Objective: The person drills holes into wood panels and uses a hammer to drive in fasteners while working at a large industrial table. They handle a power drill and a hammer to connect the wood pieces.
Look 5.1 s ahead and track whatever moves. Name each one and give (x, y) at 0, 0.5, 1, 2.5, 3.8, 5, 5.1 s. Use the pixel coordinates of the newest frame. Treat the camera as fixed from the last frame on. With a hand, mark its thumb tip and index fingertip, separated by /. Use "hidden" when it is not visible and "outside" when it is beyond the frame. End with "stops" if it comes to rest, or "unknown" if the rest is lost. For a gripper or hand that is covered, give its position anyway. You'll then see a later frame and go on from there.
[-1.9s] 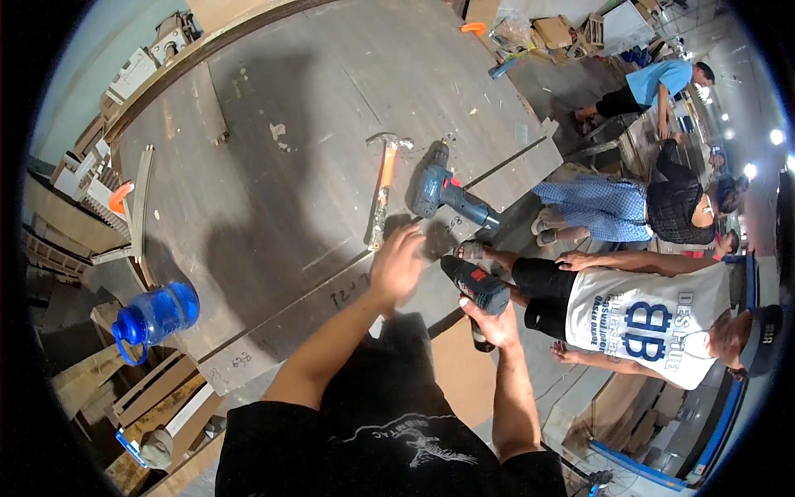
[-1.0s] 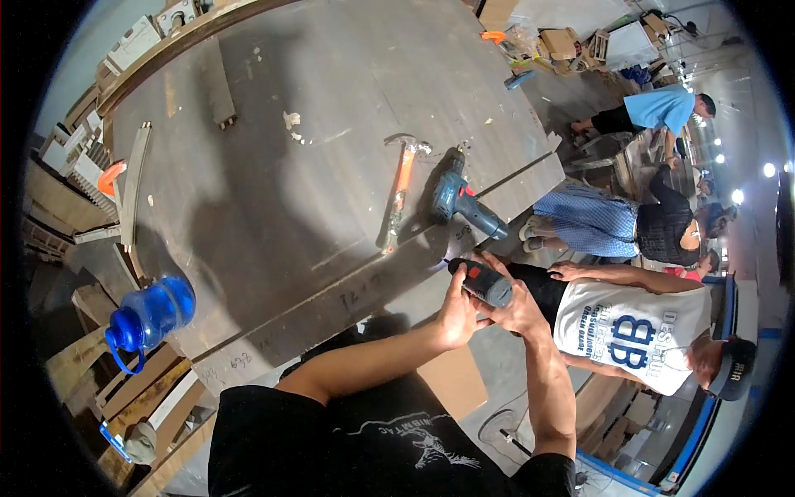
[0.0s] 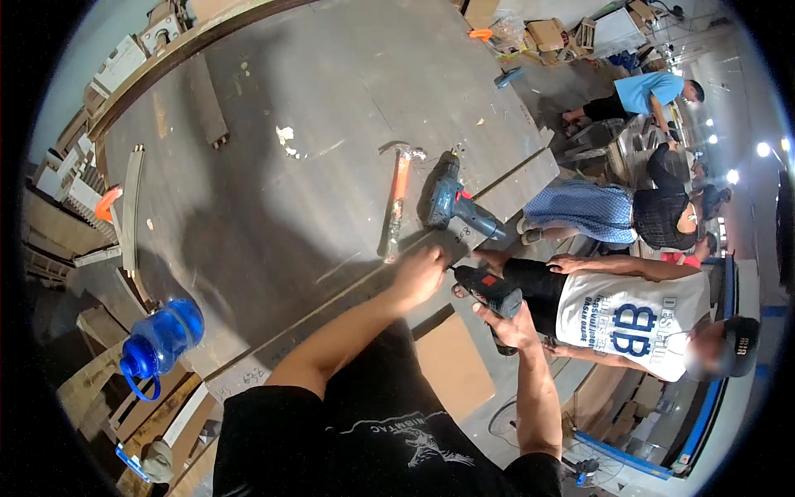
dark cordless drill with screwdriver bit: (493, 296) (506, 328) (473, 354) (445, 363) (416, 352) (463, 306) (462, 297)
left hand: (440, 272)/(444, 258) (438, 274)/(441, 268) (416, 275)/(417, 267) (409, 276)/(408, 268) (350, 307)/(350, 300) (357, 294)/(355, 286) (356, 293)/(354, 285)
right hand: (477, 309)/(487, 281) (486, 342)/(501, 312) (458, 361)/(466, 346) (429, 368)/(441, 348) (393, 373)/(419, 321) (452, 315)/(445, 305) (452, 308)/(445, 298)

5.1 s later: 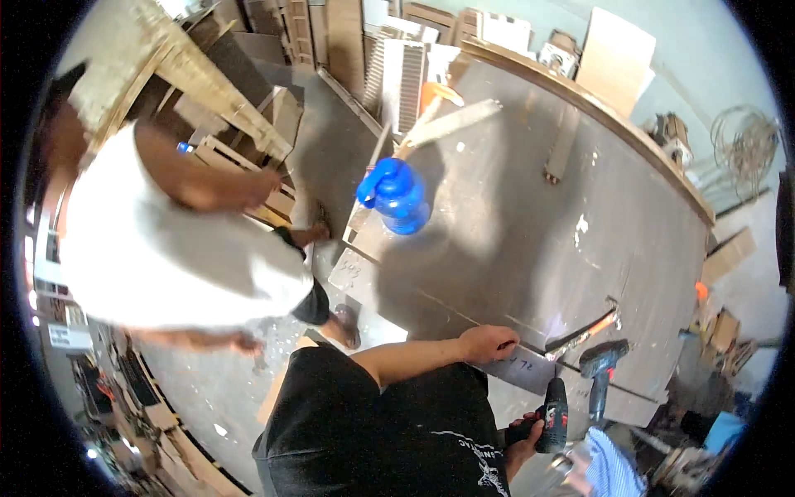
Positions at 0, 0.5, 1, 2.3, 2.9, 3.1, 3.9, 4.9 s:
dark cordless drill with screwdriver bit: (551, 420) (565, 424) (556, 441) (575, 446) (570, 443) (571, 441) stops
left hand: (511, 347)/(514, 342) (512, 340)/(513, 333) (510, 337)/(510, 332) (501, 330)/(503, 322) stops
right hand: (542, 419)/(540, 411) (556, 429)/(552, 415) (545, 446)/(541, 429) (577, 472)/(572, 427) (571, 462)/(569, 424) (570, 461)/(567, 424) (572, 457)/(552, 426) (570, 453)/(550, 427)

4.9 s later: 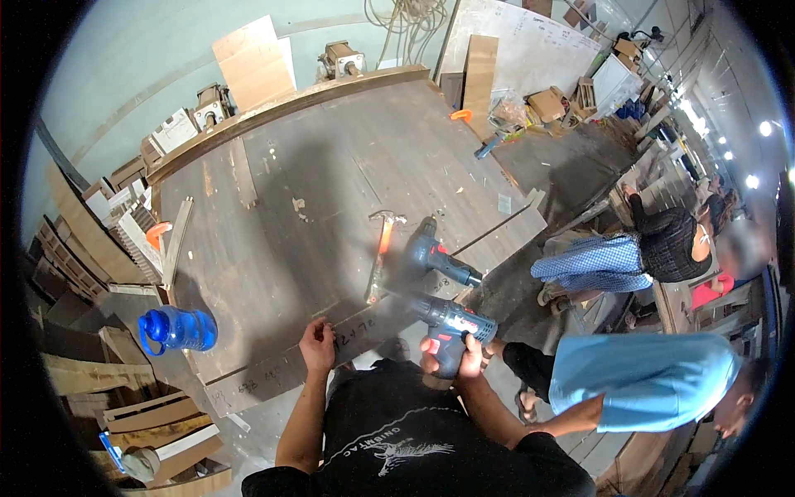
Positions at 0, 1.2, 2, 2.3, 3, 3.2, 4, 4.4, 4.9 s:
dark cordless drill with screwdriver bit: (452, 328) (452, 302) (451, 321) (457, 324) (453, 325) (455, 328) (463, 319) (452, 304) (440, 301)
left hand: (326, 325)/(325, 320) (334, 319)/(329, 312) (331, 322)/(328, 317) (326, 320)/(328, 313) (336, 316)/(342, 311) (343, 310)/(350, 305) (367, 295)/(378, 292) (356, 291)/(366, 290) (347, 293)/(357, 291)
right hand: (477, 331)/(427, 340) (476, 308)/(432, 316) (483, 327)/(430, 336) (488, 332)/(438, 332) (485, 332)/(435, 332) (482, 337)/(432, 336) (488, 326)/(440, 335) (467, 314)/(431, 319) (461, 311)/(420, 322)

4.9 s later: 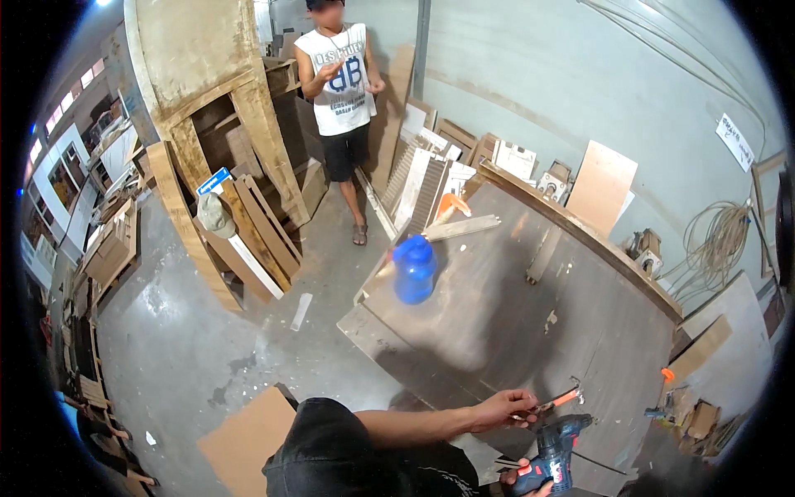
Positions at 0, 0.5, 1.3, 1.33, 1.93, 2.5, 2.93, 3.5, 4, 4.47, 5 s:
dark cordless drill with screwdriver bit: (550, 462) (547, 466) (542, 457) (541, 458) (538, 464) (531, 470) (530, 474) (530, 474) (498, 488) outside (538, 491)
small metal screw: hidden hidden (388, 318) (389, 320) (457, 359) (510, 408) (509, 410) (509, 413) (493, 432) (517, 465) (528, 453)
left hand: (533, 399)/(536, 405) (491, 372)/(489, 374) (383, 322)/(401, 315) (383, 325)/(400, 319) (444, 362)/(457, 358) (498, 400)/(507, 398) (506, 401)/(509, 406) (512, 404)/(512, 412) (492, 432)/(498, 441) (517, 468)/(520, 474) (529, 464)/(531, 481)
right hand: (551, 480)/(522, 459) (551, 482)/(523, 461) (553, 477)/(514, 456) (553, 476)/(513, 455) (545, 483)/(509, 460) (523, 486)/(544, 452) (519, 492)/(537, 455) (521, 493)/(543, 455) (472, 493)/(510, 476) outside/(529, 496) (520, 496)/(546, 481)

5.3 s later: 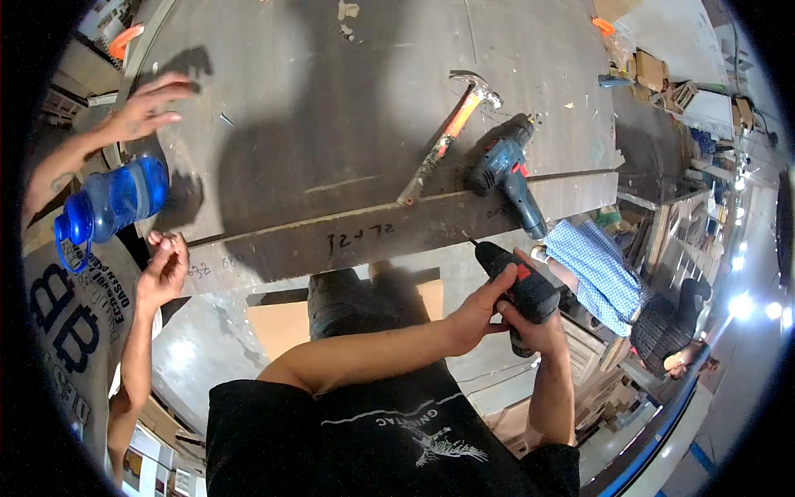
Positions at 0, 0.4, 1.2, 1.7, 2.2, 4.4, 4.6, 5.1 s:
dark cordless drill with screwdriver bit: (519, 286) (516, 285) (518, 284) (512, 283) (513, 284) (453, 341) (451, 339) (449, 335)
left hand: (504, 265)/(525, 280) (501, 267)/(521, 279) (501, 262)/(520, 282) (493, 253)/(522, 277) (494, 255)/(522, 279) (427, 245)/(442, 224) (413, 242)/(432, 217) (406, 243)/(433, 219)
right hand: (500, 307)/(518, 257) (495, 308)/(518, 258) (494, 306)/(521, 252) (488, 306)/(513, 253) (489, 307)/(515, 249) (439, 360)/(471, 322) (438, 358)/(469, 319) (435, 353)/(465, 314)

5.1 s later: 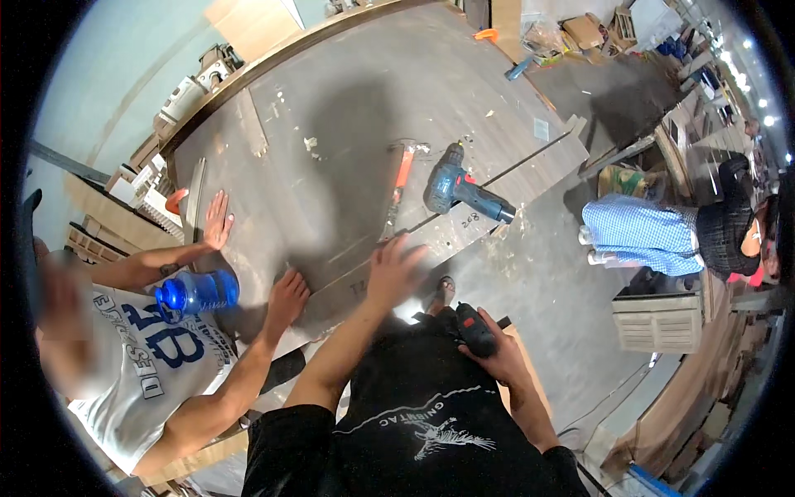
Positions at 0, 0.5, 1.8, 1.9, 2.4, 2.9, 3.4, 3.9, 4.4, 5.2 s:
dark cordless drill with screwdriver bit: (473, 331) (498, 284) (468, 249) (473, 247) (482, 247) (489, 262) (500, 260) (463, 282) (360, 263) (366, 247)
left hand: (418, 277)/(424, 248) (456, 279)/(458, 267) (379, 270)/(373, 254) (379, 270)/(371, 253) (380, 270)/(370, 255) (441, 271)/(446, 251) (446, 242)/(447, 235) (360, 257)/(351, 245) (309, 280)/(309, 279) (309, 283)/(316, 294)
right hand: (464, 349)/(482, 309) (493, 291)/(493, 283) (487, 272)/(483, 219) (484, 272)/(485, 222) (487, 269)/(494, 237) (481, 284)/(491, 259) (476, 279)/(492, 240) (442, 294)/(455, 256) (379, 274)/(358, 236) (420, 264)/(423, 239)

